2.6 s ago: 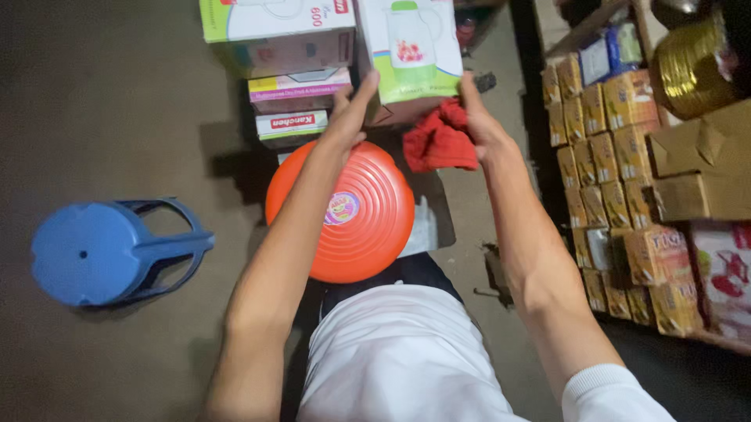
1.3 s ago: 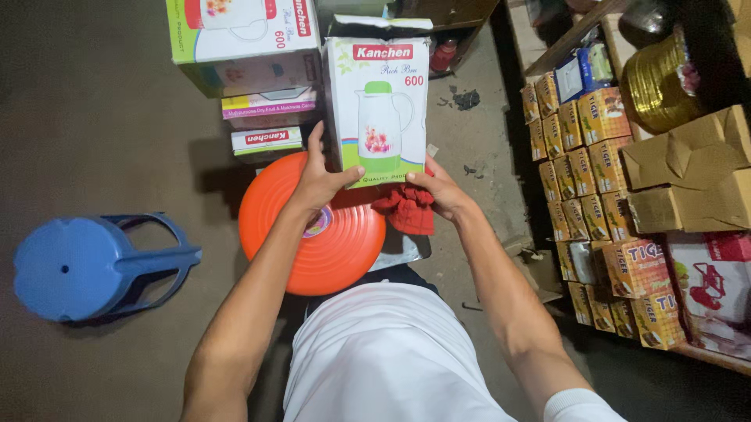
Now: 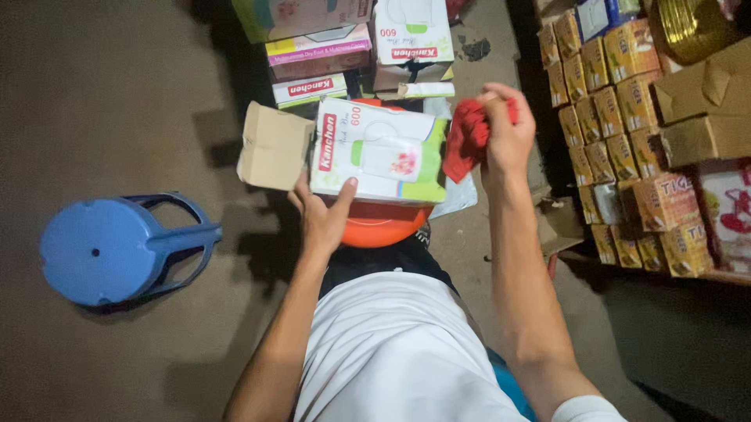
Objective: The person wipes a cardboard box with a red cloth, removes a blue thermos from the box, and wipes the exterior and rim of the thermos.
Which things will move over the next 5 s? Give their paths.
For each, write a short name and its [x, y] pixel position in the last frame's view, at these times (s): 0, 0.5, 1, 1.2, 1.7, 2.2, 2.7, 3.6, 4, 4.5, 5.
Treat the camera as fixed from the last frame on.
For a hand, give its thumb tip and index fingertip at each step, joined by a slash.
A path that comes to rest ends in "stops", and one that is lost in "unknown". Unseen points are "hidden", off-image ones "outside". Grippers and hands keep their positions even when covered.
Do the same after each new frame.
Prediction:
white and green Kanchan thermos box: [378, 155] [364, 172] [363, 180] [359, 172] [360, 164] [368, 166] [362, 163] [361, 152] [366, 153] [366, 153] [364, 160]
red checked cloth: [469, 132] [387, 129] [367, 133] [340, 151] [378, 110] [358, 173] [444, 307] [340, 139] [329, 161] [334, 152] [404, 120]
left hand: [354, 185]/[303, 167] [359, 219]/[306, 179] [346, 227]/[300, 189] [346, 223]/[297, 191] [354, 232]/[303, 180] [324, 267]/[297, 229] [309, 342]/[292, 337] [336, 223]/[299, 160] [339, 229]/[304, 135] [343, 219]/[284, 134] [257, 215]/[234, 200]
right hand: [487, 96]/[487, 82] [372, 162]/[373, 126] [367, 194]/[353, 161] [366, 189]/[352, 160] [382, 172]/[372, 142] [375, 204]/[372, 184] [429, 310]/[429, 296] [354, 187]/[337, 154] [343, 221]/[318, 176] [366, 191]/[343, 161] [398, 160]/[392, 127]

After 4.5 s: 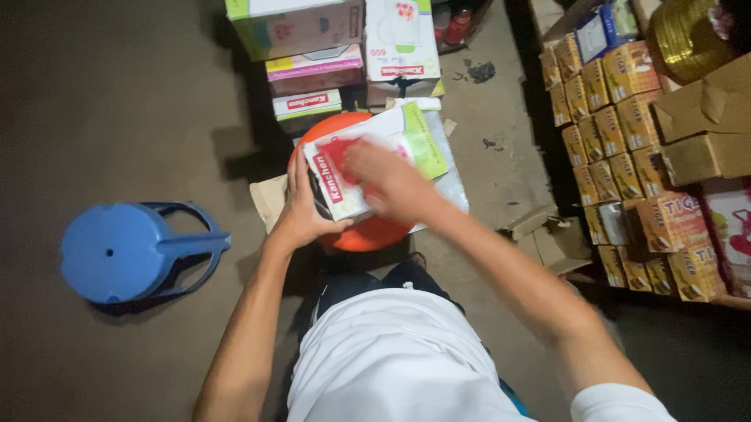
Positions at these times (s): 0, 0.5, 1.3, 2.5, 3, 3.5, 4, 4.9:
red checked cloth: [343, 158] [407, 128] [409, 126] [410, 125] [409, 127] [419, 126] [446, 131] [338, 159]
left hand: [351, 223]/[297, 143] [271, 222]/[250, 209] [320, 190]/[287, 157] [324, 171]/[301, 145] [325, 164]/[298, 138] [333, 155]/[319, 139] [338, 177]/[289, 134] [360, 206]/[290, 154]
right hand: [373, 195]/[350, 167] [402, 165]/[396, 135] [404, 152]/[410, 119] [404, 153]/[411, 120] [402, 156]/[411, 123] [405, 151]/[420, 119] [436, 140]/[444, 121] [361, 191]/[341, 159]

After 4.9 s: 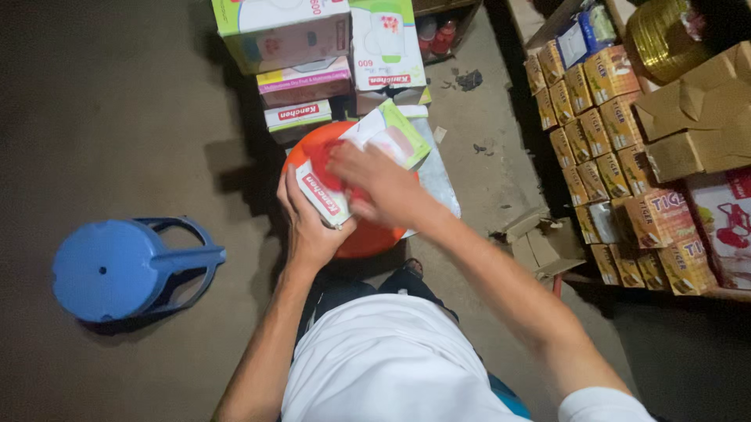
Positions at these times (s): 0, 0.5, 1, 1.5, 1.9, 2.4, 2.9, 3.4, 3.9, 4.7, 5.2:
white and green Kanchan thermos box: [364, 162] [353, 173] [351, 173] [351, 166] [347, 170] [354, 168] [369, 166] stops
red checked cloth: [331, 166] [366, 112] [376, 111] [360, 116] [376, 113] [430, 129] [417, 173] [370, 175] [353, 155] [413, 151] [421, 182]
left hand: [355, 212]/[284, 163] [356, 220]/[284, 173] [358, 224]/[278, 174] [353, 222]/[275, 174] [352, 224]/[276, 174] [347, 235]/[271, 178] [399, 204]/[382, 159] [318, 151]/[336, 134] [296, 136]/[307, 105] [432, 221]/[431, 199] [428, 231]/[445, 185]
right hand: [354, 198]/[334, 166] [363, 166]/[349, 137] [369, 141]/[368, 105] [342, 166]/[344, 128] [368, 154]/[364, 125] [451, 113]/[428, 102] [448, 138]/[405, 137] [426, 165]/[416, 162] [475, 138]/[460, 122] [390, 169]/[383, 141] [400, 164]/[390, 141]

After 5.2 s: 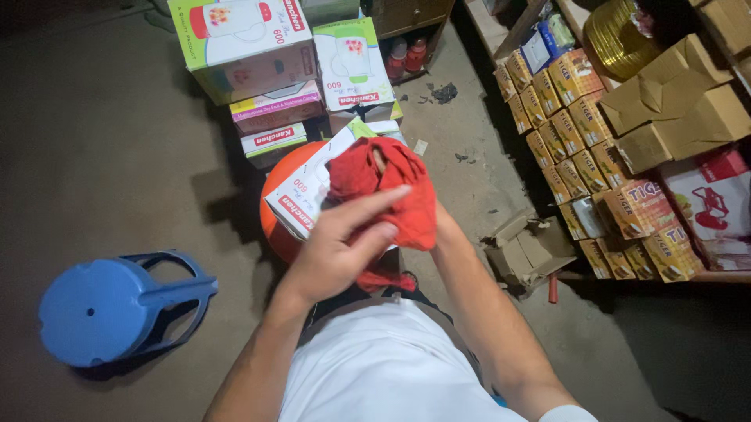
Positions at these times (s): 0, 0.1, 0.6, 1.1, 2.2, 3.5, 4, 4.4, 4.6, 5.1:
red checked cloth: [385, 191] [374, 208] [312, 178] [327, 199] [377, 169] [325, 55] [325, 70] [324, 84] [324, 91] [344, 194]
left hand: [391, 236]/[402, 192] [342, 202]/[351, 176] [255, 166]/[245, 128] [289, 181]/[283, 144] [320, 132]/[325, 116] outside outside unknown
right hand: [367, 177]/[357, 157] [379, 171]/[369, 152] [462, 130]/[424, 145] [376, 167]/[352, 157] [453, 133]/[444, 108] outside outside unknown

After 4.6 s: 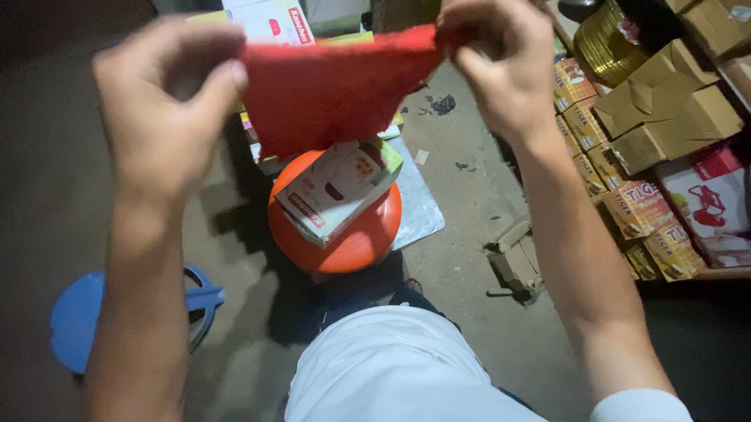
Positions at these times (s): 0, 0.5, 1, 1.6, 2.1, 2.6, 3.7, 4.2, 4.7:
red checked cloth: [332, 91] [351, 189] [342, 193] [336, 182] [342, 177] [344, 173] [313, 169] [323, 166] [324, 154]
left hand: [225, 69]/[231, 47] [305, 267]/[301, 255] [293, 221]/[291, 216] [270, 174]/[269, 166] [319, 187]/[301, 164] [331, 193]/[311, 166] [265, 160]/[312, 128] [307, 162]/[323, 141] [306, 157]/[310, 132]
right hand: [461, 49]/[458, 28] [474, 187]/[463, 172] [426, 159]/[421, 152] [369, 128]/[372, 108] [380, 159]/[388, 147] [382, 155]/[391, 149] [335, 149]/[313, 132] [354, 170]/[353, 117] [367, 173]/[347, 174]

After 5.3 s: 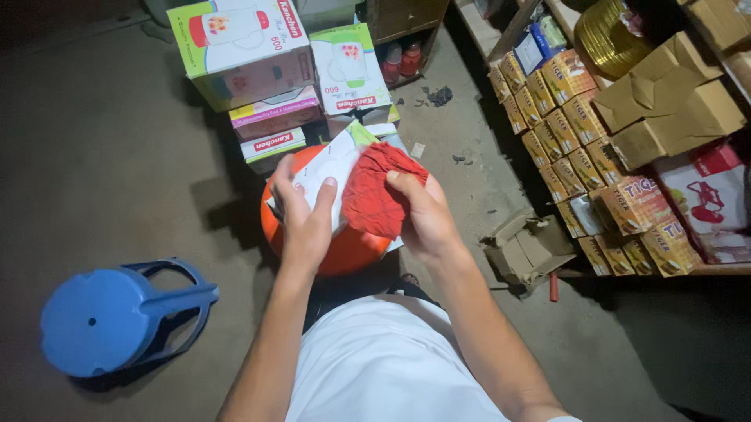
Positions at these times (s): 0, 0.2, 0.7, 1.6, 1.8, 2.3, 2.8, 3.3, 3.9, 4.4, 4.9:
white and green Kanchan thermos box: [331, 182] [331, 182] [331, 182] [331, 182] [334, 189] [323, 184] [317, 191] [312, 188] [310, 201] [307, 196] [309, 202]
red checked cloth: [379, 191] [370, 195] [357, 207] [365, 207] [389, 143] [296, 204] [325, 172] [345, 159] [314, 201] [312, 167] [307, 181]
left hand: [325, 182]/[285, 158] [341, 187]/[358, 178] [358, 202]/[366, 187] [338, 186]/[345, 173] [308, 189]/[302, 176] [326, 255]/[256, 196] [329, 250]/[255, 203] [321, 246]/[249, 196] [287, 227]/[249, 208] [328, 269]/[253, 209] [327, 261]/[252, 210]
right hand: [393, 174]/[376, 158] [379, 180]/[361, 166] [361, 180]/[353, 172] [368, 188]/[353, 187] [387, 144]/[397, 127] [323, 216]/[304, 200] [351, 192]/[338, 175] [371, 184]/[361, 156] [335, 226]/[325, 211] [331, 188]/[322, 172] [331, 201]/[325, 186]

